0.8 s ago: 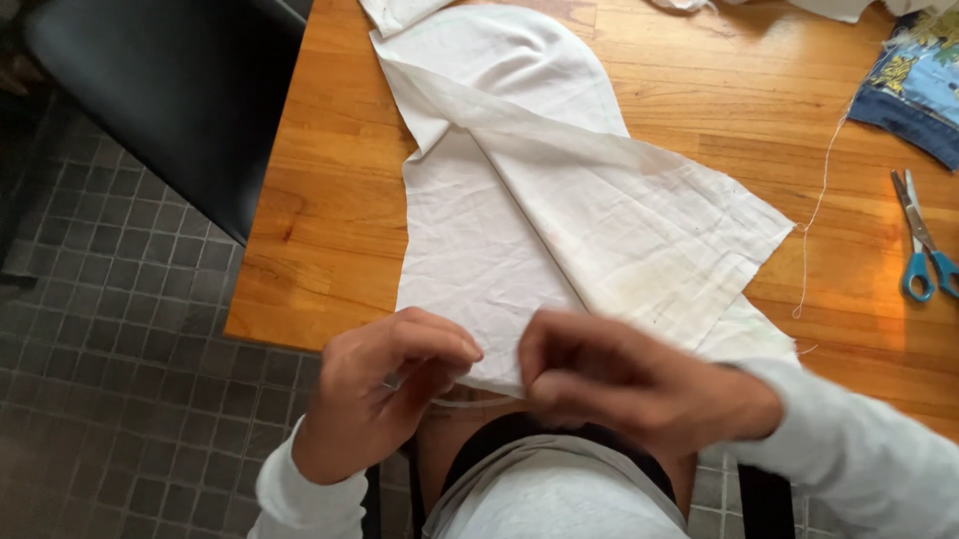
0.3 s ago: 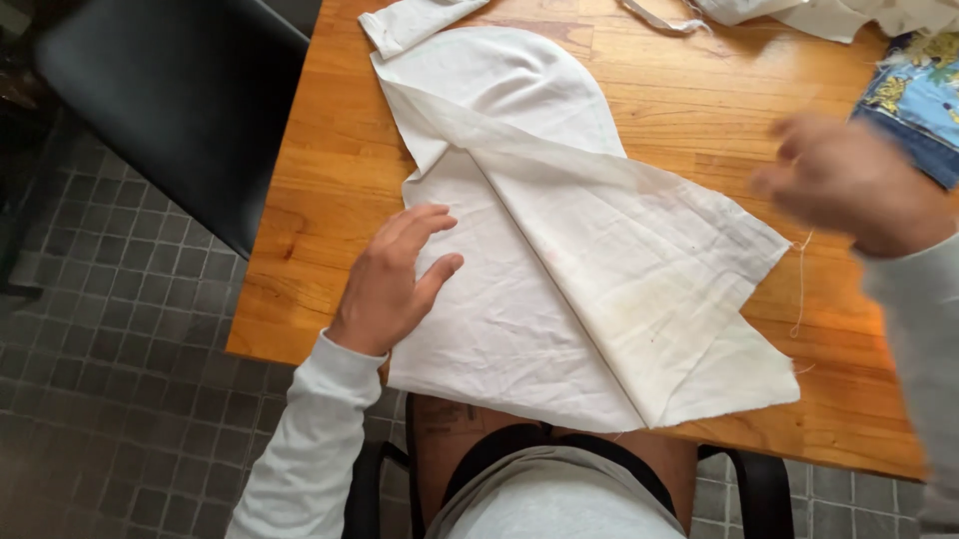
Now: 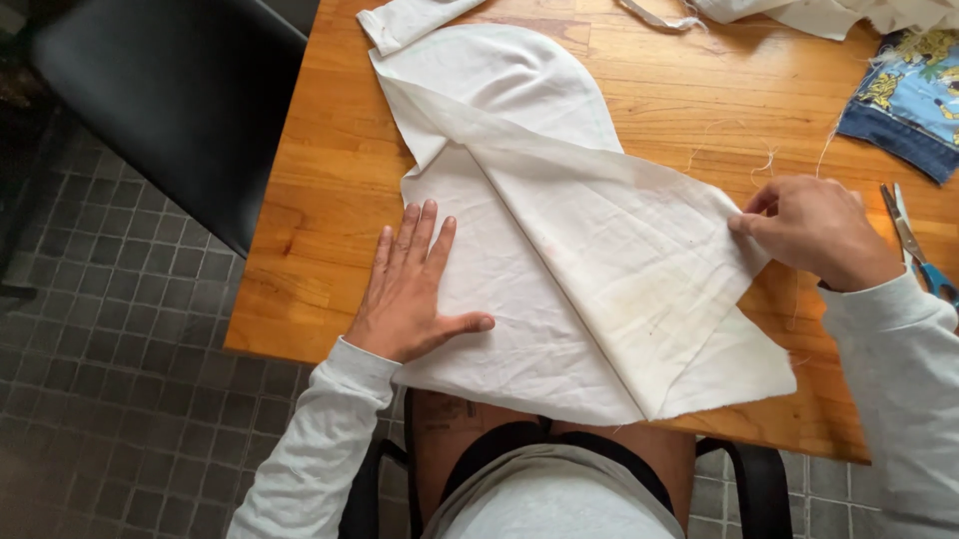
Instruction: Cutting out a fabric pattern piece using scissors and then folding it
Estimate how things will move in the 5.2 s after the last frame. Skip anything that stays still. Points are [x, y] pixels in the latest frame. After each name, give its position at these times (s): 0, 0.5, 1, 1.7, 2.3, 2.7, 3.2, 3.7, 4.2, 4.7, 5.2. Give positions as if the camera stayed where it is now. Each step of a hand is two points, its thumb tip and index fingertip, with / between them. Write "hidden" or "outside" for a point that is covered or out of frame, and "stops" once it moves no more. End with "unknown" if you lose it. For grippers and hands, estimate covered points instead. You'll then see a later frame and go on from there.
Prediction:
white fabric pattern piece: [547, 247] [546, 255] [533, 261] [525, 269] [528, 268] [550, 272] [571, 266] stops
left hand: [491, 317]/[452, 215] [498, 362]/[449, 265] [393, 332]/[373, 296] [415, 371]/[402, 371] [391, 413]/[390, 400] [373, 208]/[343, 215] [521, 240]/[510, 179] [424, 219]/[372, 173] [402, 170]/[346, 123] [478, 216]/[437, 159] [403, 153]/[392, 128]
right hand: [734, 221]/[750, 223] [584, 381]/[591, 380] [652, 311]/[674, 280] [640, 305]/[671, 307] [613, 123]/[619, 147] [767, 285]/[774, 306] [751, 239]/[765, 212] [669, 226]/[733, 173] [700, 222]/[760, 175] [582, 275]/[621, 209] [582, 268]/[596, 217]

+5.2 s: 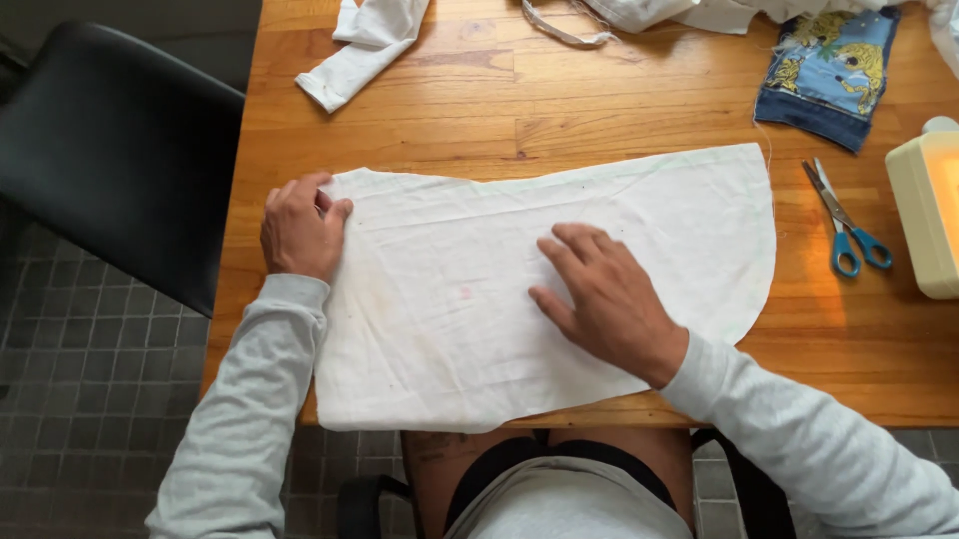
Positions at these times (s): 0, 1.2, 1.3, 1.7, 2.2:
white fabric pattern piece: [524, 287] [524, 287] [524, 287] [515, 277] [523, 268]
left hand: [350, 200]/[335, 179] [249, 14]/[240, 30] [391, 137]/[379, 99] [458, 303]/[415, 232] [446, 272]/[405, 201]
right hand: [534, 288]/[538, 237] [517, 343]/[538, 258] [498, 358]/[514, 270] [631, 262]/[666, 191] [678, 251]/[731, 195]

